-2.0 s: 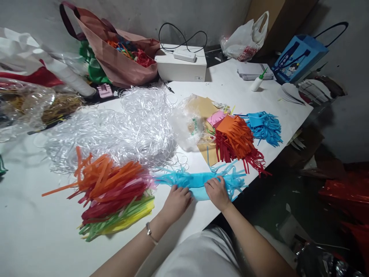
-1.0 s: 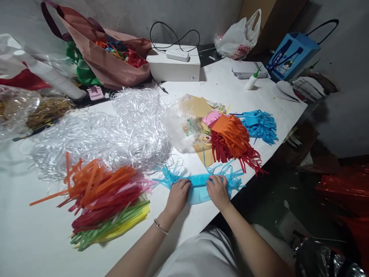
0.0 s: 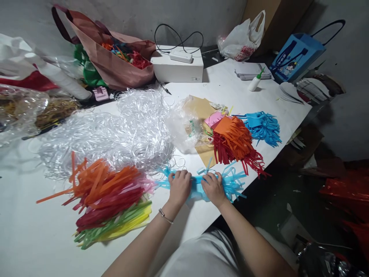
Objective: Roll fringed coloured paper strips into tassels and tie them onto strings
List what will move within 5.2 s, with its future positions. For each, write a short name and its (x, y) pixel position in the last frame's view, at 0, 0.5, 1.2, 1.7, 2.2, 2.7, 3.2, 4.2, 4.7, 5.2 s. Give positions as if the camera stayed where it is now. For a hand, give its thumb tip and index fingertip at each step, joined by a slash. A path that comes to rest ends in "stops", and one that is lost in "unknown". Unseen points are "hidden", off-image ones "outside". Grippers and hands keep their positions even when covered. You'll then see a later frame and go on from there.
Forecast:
light blue fringed paper strip: (197, 182) (200, 179) (202, 178) (198, 177) (197, 177) (202, 178) (203, 176) (210, 164) (284, 167) (227, 217)
left hand: (191, 180)/(192, 179) (191, 184)/(194, 183) (189, 176)/(188, 178) (193, 181)/(196, 181) (193, 180)/(195, 180) (192, 180)/(194, 181) (193, 179)/(195, 181) (196, 189)/(201, 182) (195, 188)/(196, 176) (219, 218)/(223, 214)
right hand: (202, 182)/(201, 183) (210, 181)/(207, 182) (213, 175)/(211, 176) (200, 180)/(199, 181) (198, 179)/(198, 179) (212, 179)/(210, 181) (213, 176)/(211, 178) (218, 163)/(217, 164) (286, 169)/(283, 167) (240, 224)/(226, 217)

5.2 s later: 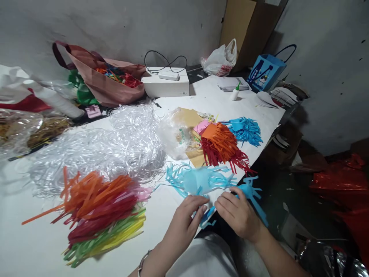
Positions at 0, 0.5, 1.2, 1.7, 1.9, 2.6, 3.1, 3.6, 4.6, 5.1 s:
light blue fringed paper strip: (212, 206) (201, 214) (194, 169) (203, 162) (200, 163) (190, 162) (188, 194) (187, 215) (188, 233) (182, 237)
left hand: (205, 208)/(209, 205) (202, 217)/(201, 218) (187, 160)/(189, 164) (175, 141)/(177, 144) (175, 139)/(177, 141) (181, 158)/(179, 157) (180, 196)/(180, 196) (179, 219)/(180, 219) (176, 240)/(180, 242) (168, 246)/(172, 252)
right hand: (222, 210)/(211, 207) (206, 218)/(199, 215) (199, 167)/(196, 174) (203, 159)/(202, 165) (202, 160)/(201, 166) (190, 158)/(186, 164) (187, 195)/(188, 203) (185, 220)/(184, 226) (187, 239)/(186, 247) (181, 245)/(180, 248)

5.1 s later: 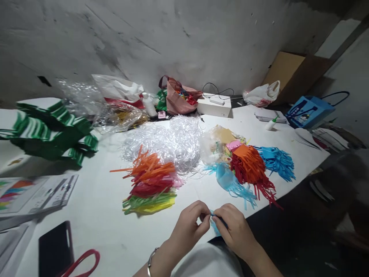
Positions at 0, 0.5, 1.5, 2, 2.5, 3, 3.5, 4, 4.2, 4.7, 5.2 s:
light blue fringed paper strip: (213, 218) (163, 183) (159, 164) stops
light blue fringed paper strip: (228, 179) (228, 179) (229, 180) (209, 197) (218, 194) (215, 201) (215, 198) stops
left hand: (205, 216)/(208, 221) (140, 188)/(139, 189) (221, 177)/(227, 176) (179, 195)/(186, 190) (221, 219)/(232, 214) (205, 203)/(206, 205) (207, 193)/(203, 199) (206, 191)/(203, 194) (209, 200)/(213, 197) (205, 201)/(207, 202) (207, 192)/(204, 196)
right hand: (216, 218)/(213, 221) (208, 212)/(205, 201) (232, 190)/(227, 183) (221, 207)/(214, 201) (221, 216)/(214, 208) (222, 211)/(218, 207) (224, 199)/(224, 203) (215, 205)/(213, 206) (216, 204)/(214, 207) (221, 204)/(220, 205) (224, 195)/(226, 199)

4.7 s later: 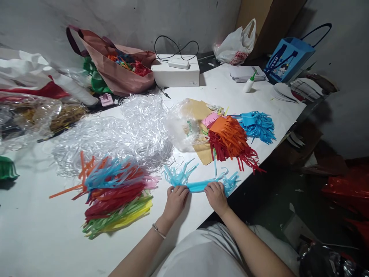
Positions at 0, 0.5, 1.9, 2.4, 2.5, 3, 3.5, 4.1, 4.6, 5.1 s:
left hand: (187, 193)/(190, 193) (187, 183)/(186, 187) (188, 185)/(188, 187) (190, 187)/(194, 187) (191, 188)/(195, 187) (190, 187)/(194, 186) (188, 187)/(191, 188) (189, 186)/(193, 186) (195, 184)/(196, 187) (199, 191)/(198, 194)
right hand: (205, 189)/(205, 190) (207, 179)/(210, 182) (212, 183)/(211, 186) (199, 186)/(199, 190) (198, 186)/(198, 189) (195, 187)/(195, 187) (204, 185)/(204, 186) (206, 183)/(204, 185) (201, 184)/(200, 186) (201, 188)/(197, 190)

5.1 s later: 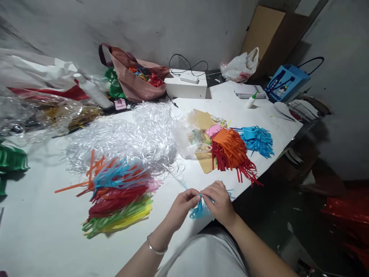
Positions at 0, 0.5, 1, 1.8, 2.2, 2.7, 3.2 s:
light blue fringed paper strip: (201, 195) (206, 177) (226, 162) (218, 155) (201, 186) outside outside
left hand: (201, 197)/(200, 200) (206, 177)/(206, 181) (190, 140)/(192, 141) (204, 151)/(202, 152) (193, 186)/(192, 186) (173, 273)/(177, 272) outside
right hand: (204, 194)/(199, 195) (210, 177)/(202, 173) (228, 156)/(225, 163) (218, 153)/(213, 154) (202, 186)/(199, 191) (183, 275)/outside outside

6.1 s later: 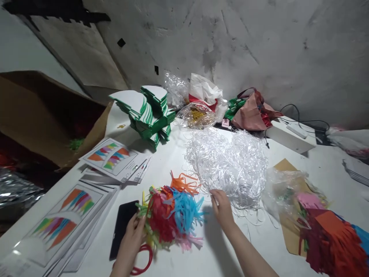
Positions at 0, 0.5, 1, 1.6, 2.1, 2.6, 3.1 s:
bunch of multicoloured paper tassels: (168, 215) (168, 209) stops
white ribbon string: hidden (236, 185) (229, 232) (231, 258) (243, 262) (251, 229) (309, 226)
left hand: (143, 215)/(139, 212) (191, 218)/(188, 208) (233, 218)/(233, 221) (222, 276)/outside (253, 222)/(249, 225) (235, 179)/(236, 184) (240, 187)/(242, 192)
right hand: (214, 196)/(209, 192) (236, 180)/(234, 182) (229, 255)/(223, 255) (241, 223)/(233, 221) outside unknown

